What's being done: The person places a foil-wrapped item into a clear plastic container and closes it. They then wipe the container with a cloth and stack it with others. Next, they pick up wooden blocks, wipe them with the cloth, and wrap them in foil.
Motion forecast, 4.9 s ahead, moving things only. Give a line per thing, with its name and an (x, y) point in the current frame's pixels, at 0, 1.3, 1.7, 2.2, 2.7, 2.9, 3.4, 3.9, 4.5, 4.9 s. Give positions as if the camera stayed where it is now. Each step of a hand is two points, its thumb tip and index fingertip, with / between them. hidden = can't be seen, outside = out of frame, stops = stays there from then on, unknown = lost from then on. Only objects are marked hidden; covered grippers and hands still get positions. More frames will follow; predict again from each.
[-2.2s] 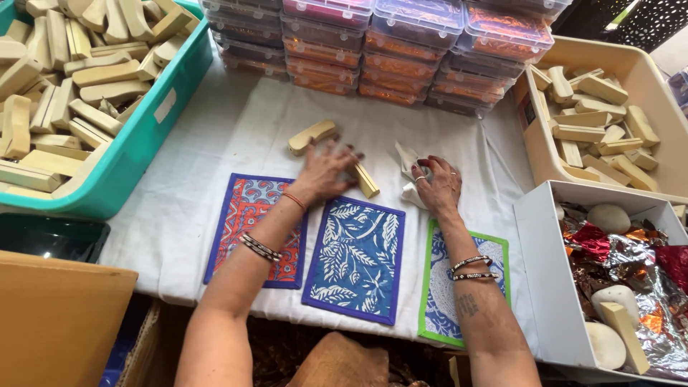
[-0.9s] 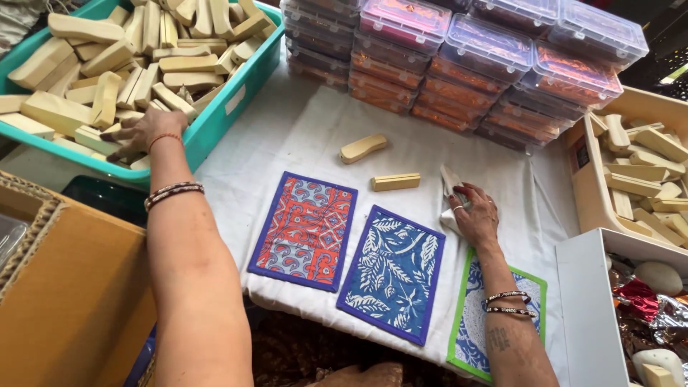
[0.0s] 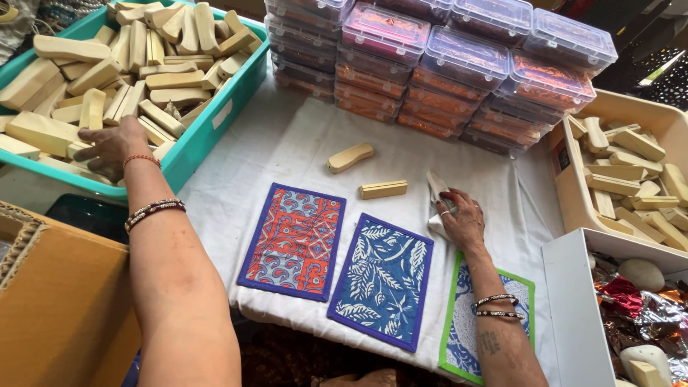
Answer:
grooved wooden block: hidden hidden hidden (161, 123) (174, 119) (175, 121) (174, 124) (178, 89) (199, 99) (292, 154)
curved wooden block: (161, 117) (161, 117) (161, 117) (168, 119) (160, 111) (154, 113) (156, 111) (159, 94) (169, 81) (171, 116)
left hand: (130, 123)/(85, 132) (171, 134)/(121, 121) (168, 134)/(146, 118) (168, 139)/(145, 132) (187, 128)/(168, 117) (176, 133)/(168, 113) (172, 136)/(165, 122) (175, 111)/(154, 81) (184, 92)/(189, 88) (369, 142)/(373, 132)

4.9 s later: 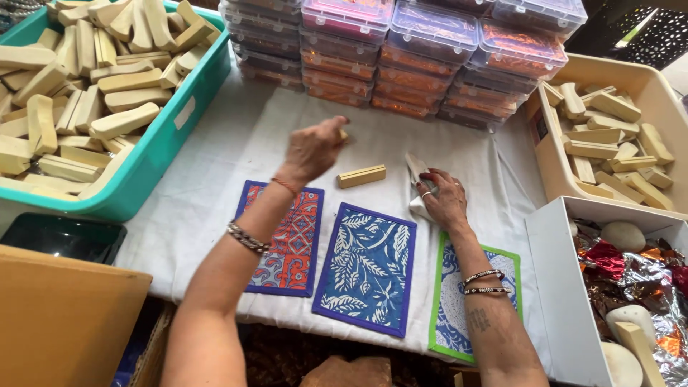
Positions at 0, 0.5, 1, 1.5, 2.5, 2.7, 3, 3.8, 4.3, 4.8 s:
white cloth: (418, 185) (418, 185) (418, 186) (418, 185) (446, 168) (420, 173) (409, 185) (399, 171) (417, 176) (409, 176)
curved wooden block: (338, 135) (329, 144) (253, 83) (134, 118) stops
grooved wooden block: (361, 176) (361, 176) (361, 176) (361, 176) (386, 172) (400, 175) (397, 185) (393, 187) hidden hidden
grooved wooden block: (263, 150) (350, 191) (350, 191) (350, 191) (390, 182) (399, 184) (395, 193) (407, 193) stops
left hand: (341, 131)/(344, 121) (328, 153)/(326, 136) (243, 102)/(230, 77) (315, 154)/(310, 127) (398, 192)/(381, 162) (399, 194)/(392, 171) (398, 201)/(397, 168) (401, 199)/(401, 164) (414, 205)/(416, 164) (399, 176)/(397, 173)
right hand: (420, 185)/(423, 176) (420, 186)/(423, 177) (419, 187)/(422, 178) (420, 185)/(423, 177) (455, 170)/(456, 164) (433, 170)/(440, 155) (409, 185)/(413, 168) (407, 185)/(410, 171) (424, 176)/(424, 179) (405, 197)/(406, 163)

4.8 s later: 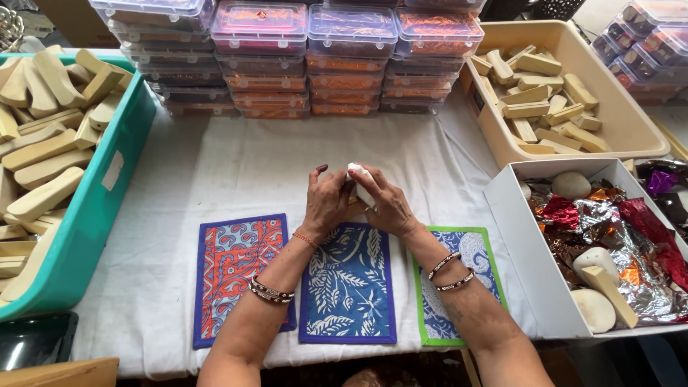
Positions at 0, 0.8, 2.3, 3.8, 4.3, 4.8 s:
white cloth: (360, 181) (352, 187) (364, 167) (367, 161) (382, 162) (362, 171)
left hand: (352, 182)/(349, 179) (360, 204)/(347, 167) (364, 197)/(352, 165) (363, 196)/(353, 181) stops
right hand: (362, 202)/(354, 169) (356, 190)/(364, 171) (376, 176)/(382, 167) (378, 171)/(385, 162) (390, 169)/(397, 164) (371, 180)/(373, 165)

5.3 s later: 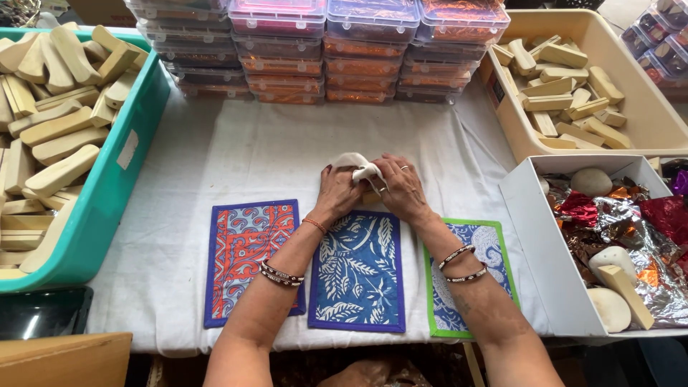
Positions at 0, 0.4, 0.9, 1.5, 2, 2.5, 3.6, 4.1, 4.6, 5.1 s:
white cloth: (360, 169) (401, 153) (404, 148) (362, 167) (367, 162) (379, 158) (369, 164) (391, 153) (369, 160) (398, 147)
grooved wooden block: (372, 164) (369, 158) (356, 148) (347, 144) stops
grooved wooden block: (372, 198) (372, 198) (385, 191) hidden hidden (373, 172) (374, 180) (380, 173) (370, 175) (380, 173)
left hand: (369, 179)/(363, 170) (360, 162)/(350, 173) (377, 190)/(363, 171) (358, 187)/(351, 169) (369, 179)/(357, 170) (370, 182)/(362, 165) (368, 179)/(363, 176) (370, 186)/(372, 162) (370, 181)/(368, 165) (373, 188)/(368, 172)
right hand: (374, 174)/(380, 160) (410, 160)/(414, 156) (415, 154)/(420, 151) (371, 181)/(367, 161) (380, 170)/(381, 153) (391, 167)/(391, 152) (380, 174)/(383, 162) (399, 162)/(406, 154) (384, 175)/(383, 159) (405, 158)/(410, 150)

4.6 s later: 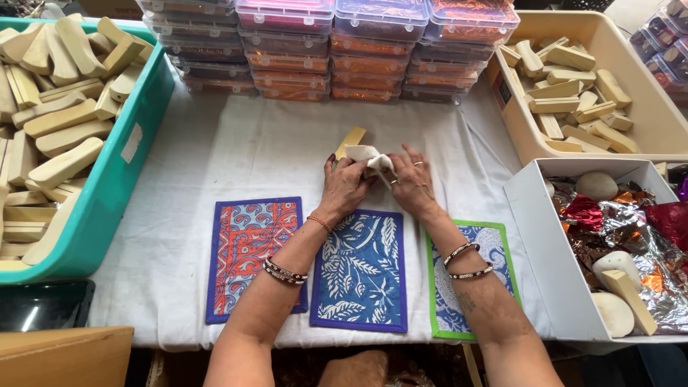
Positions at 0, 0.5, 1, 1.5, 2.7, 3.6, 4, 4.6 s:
white cloth: (372, 158) (401, 145) (397, 147) (376, 156) (381, 156) (408, 151) (425, 141) (437, 154)
grooved wooden block: (350, 142) (350, 142) (350, 142) (350, 142) (350, 142) (350, 142) (350, 142) (388, 165)
grooved wooden block: (373, 173) (384, 171) (384, 172) (376, 175) (377, 176) (372, 164) (366, 167) (388, 188)
left hand: (373, 179)/(371, 163) (376, 186)/(371, 170) (375, 188)/(368, 172) (375, 188)/(368, 169) (373, 185)/(372, 170) (369, 173)/(363, 159) (362, 179)/(351, 164) (377, 195)/(381, 177)
right hand: (387, 173)/(386, 157) (409, 156)/(414, 149) (407, 160)/(413, 151) (385, 168)/(390, 156) (390, 167)/(397, 159) (413, 158)/(423, 154) (428, 151)/(437, 148) (400, 169)/(398, 145)

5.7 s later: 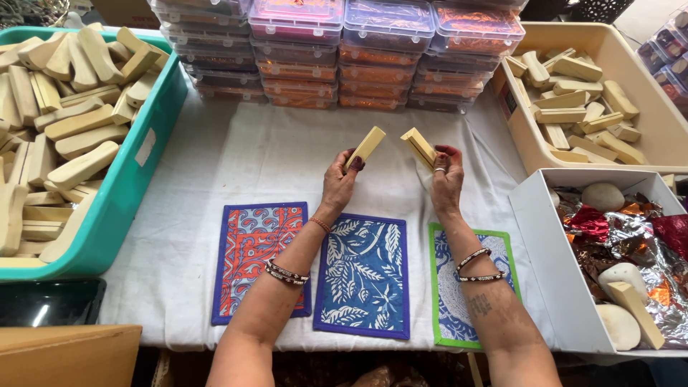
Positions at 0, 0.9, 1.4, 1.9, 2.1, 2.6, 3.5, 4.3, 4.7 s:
grooved wooden block: (365, 148) (370, 155) (376, 158) (383, 170) (384, 176) (379, 174) (382, 178) stops
grooved wooden block: (420, 148) (383, 163) (388, 160) (385, 178) (384, 185) (383, 182) (384, 184) (386, 186) (380, 189)
left hand: (361, 160)/(361, 153) (372, 170)/(376, 156) (383, 178)/(377, 155) (367, 184)/(374, 166) (363, 185)/(379, 170) (373, 179)/(373, 165) (375, 185)/(377, 162) (378, 188)/(380, 165) (380, 191)/(380, 170)
right hand: (439, 154)/(436, 148) (390, 170)/(388, 162) (388, 176)/(388, 164) (420, 161)/(419, 153) (397, 169)/(402, 151) (389, 190)/(382, 167) (389, 191)/(384, 166) (399, 166)/(398, 149) (382, 176)/(387, 158)

